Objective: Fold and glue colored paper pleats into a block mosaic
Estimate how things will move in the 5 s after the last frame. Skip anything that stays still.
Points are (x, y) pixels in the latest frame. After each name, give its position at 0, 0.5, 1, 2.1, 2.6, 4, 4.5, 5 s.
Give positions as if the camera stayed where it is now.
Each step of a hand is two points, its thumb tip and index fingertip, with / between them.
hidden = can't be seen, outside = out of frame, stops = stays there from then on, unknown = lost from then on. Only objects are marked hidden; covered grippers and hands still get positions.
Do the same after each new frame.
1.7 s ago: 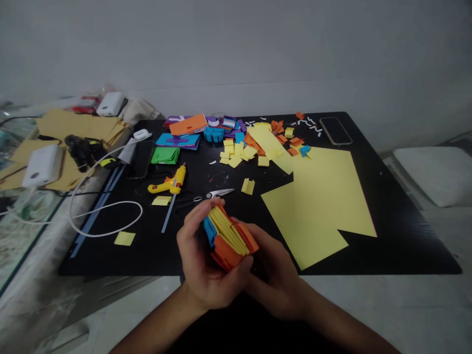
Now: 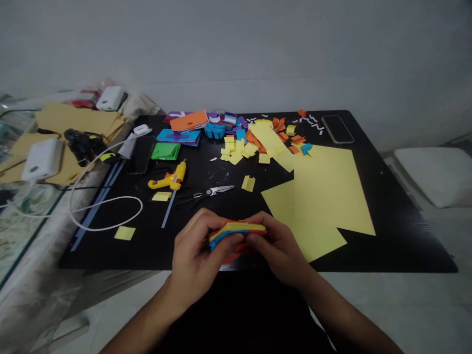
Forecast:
multicolored pleated paper mosaic: (235, 237) (239, 266) (243, 258) (239, 247) (241, 243) (249, 234) (249, 234) (246, 230)
left hand: (235, 233)/(232, 229) (243, 236)/(240, 222) (239, 225)/(238, 221) (237, 217)/(242, 216) (237, 220)/(242, 214) (234, 217)/(234, 212) (234, 218)/(234, 210) (240, 225)/(230, 203)
right hand: (244, 234)/(239, 228) (248, 213)/(241, 205) (250, 206)/(239, 203) (258, 206)/(249, 207) (251, 215)/(244, 209) (253, 222)/(247, 211) (250, 220)/(247, 209) (243, 227)/(240, 209)

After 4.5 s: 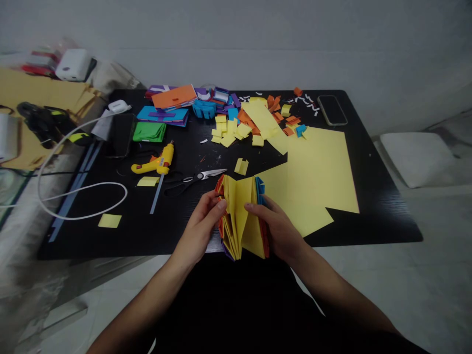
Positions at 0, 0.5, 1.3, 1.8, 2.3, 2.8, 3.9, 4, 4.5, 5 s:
multicolored pleated paper mosaic: (242, 216) (239, 212) (228, 208) (228, 208) (228, 206) (235, 226) (234, 217) (235, 219) (241, 224) (235, 228)
left hand: (227, 200)/(226, 193) (233, 207)/(222, 186) (236, 215)/(221, 183) (226, 208)/(218, 189) (220, 223)/(220, 207) (217, 234)/(233, 226) (240, 239)/(236, 204) (242, 247)/(239, 209) (226, 251)/(247, 233) (227, 207)/(225, 209)
right hand: (243, 202)/(240, 192) (236, 209)/(233, 192) (230, 237)/(235, 185) (236, 237)/(238, 185) (244, 214)/(247, 191) (255, 213)/(242, 213) (239, 228)/(234, 198) (248, 225)/(243, 196) (280, 211)/(264, 200) (253, 209)/(248, 210)

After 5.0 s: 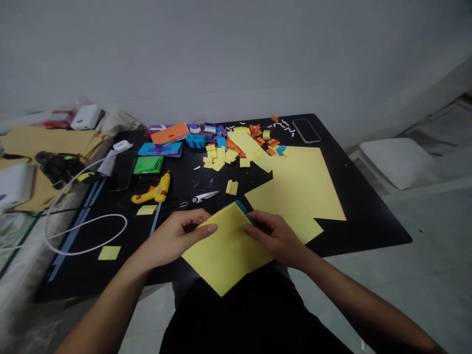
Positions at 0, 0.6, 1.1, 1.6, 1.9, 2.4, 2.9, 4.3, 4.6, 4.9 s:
multicolored pleated paper mosaic: (226, 247) (223, 246) (229, 253) (219, 244) (240, 233) (240, 228) (241, 227) (232, 226) stops
yellow hot glue gun: (156, 192) (156, 192) (156, 192) (156, 192) (156, 192) (157, 192) (161, 191) (189, 228) (190, 227) (188, 224)
left hand: (217, 228)/(217, 229) (210, 210)/(213, 212) unknown
right hand: (241, 227)/(239, 228) (252, 239)/(244, 206) (248, 206)/(240, 186) (232, 223)/(229, 216) (238, 216)/(227, 207) (216, 227)/(216, 231) (214, 221)/(220, 209) (223, 219)/(224, 208) stops

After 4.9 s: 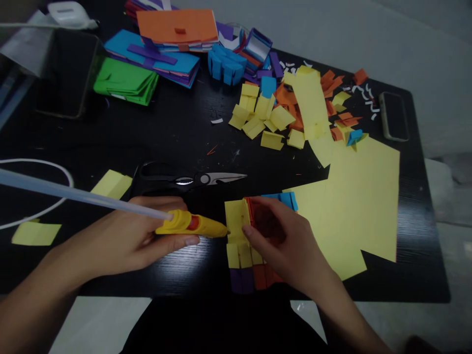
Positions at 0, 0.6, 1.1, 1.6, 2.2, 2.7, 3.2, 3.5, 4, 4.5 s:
yellow hot glue gun: (189, 221) (186, 209) (184, 207) (138, 160) (141, 164) stops
right hand: (245, 224)/(247, 202) (246, 225)/(247, 202) (244, 225)/(247, 202) (237, 218)/(240, 219) (268, 226)/(260, 217) (253, 230)/(258, 196) (274, 226)/(283, 190) (261, 230)/(279, 196) (261, 228)/(263, 196) (265, 227)/(263, 195)

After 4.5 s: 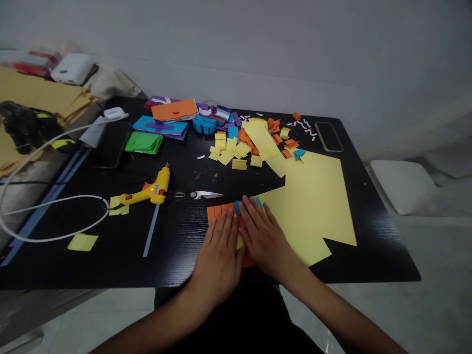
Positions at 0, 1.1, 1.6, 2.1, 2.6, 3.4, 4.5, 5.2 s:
multicolored pleated paper mosaic: (239, 233) (238, 234) (230, 234) (238, 232) (251, 239) (244, 241) stops
yellow hot glue gun: (153, 191) (153, 191) (153, 191) (153, 191) (158, 186) (153, 207) (188, 228) hidden
left hand: (240, 245)/(239, 217) (221, 217)/(219, 197) (207, 228)/(201, 224) (233, 279)/(234, 250) (152, 208)/(162, 190) (160, 221)/(165, 219) (185, 248)/(192, 244) unknown
right hand: (242, 227)/(237, 203) (250, 230)/(244, 230) (240, 241)/(243, 251) (244, 236)/(250, 236) (242, 226)/(249, 228) (232, 236)/(236, 226) (237, 247)/(242, 229) (238, 249)/(239, 228)

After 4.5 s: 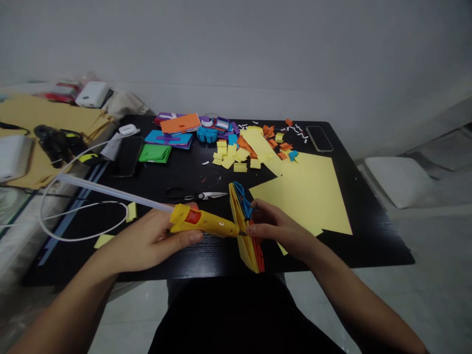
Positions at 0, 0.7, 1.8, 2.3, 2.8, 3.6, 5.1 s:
multicolored pleated paper mosaic: (246, 227) (246, 227) (203, 239) (208, 238) (208, 238) (210, 240) (242, 241)
yellow hot glue gun: (201, 221) hidden (163, 184) stops
right hand: (243, 230)/(246, 219) (244, 231)/(244, 218) (207, 242)/(203, 214) (212, 242)/(211, 215) (206, 247)/(202, 219) (208, 249)/(206, 220) (241, 205)/(232, 197)

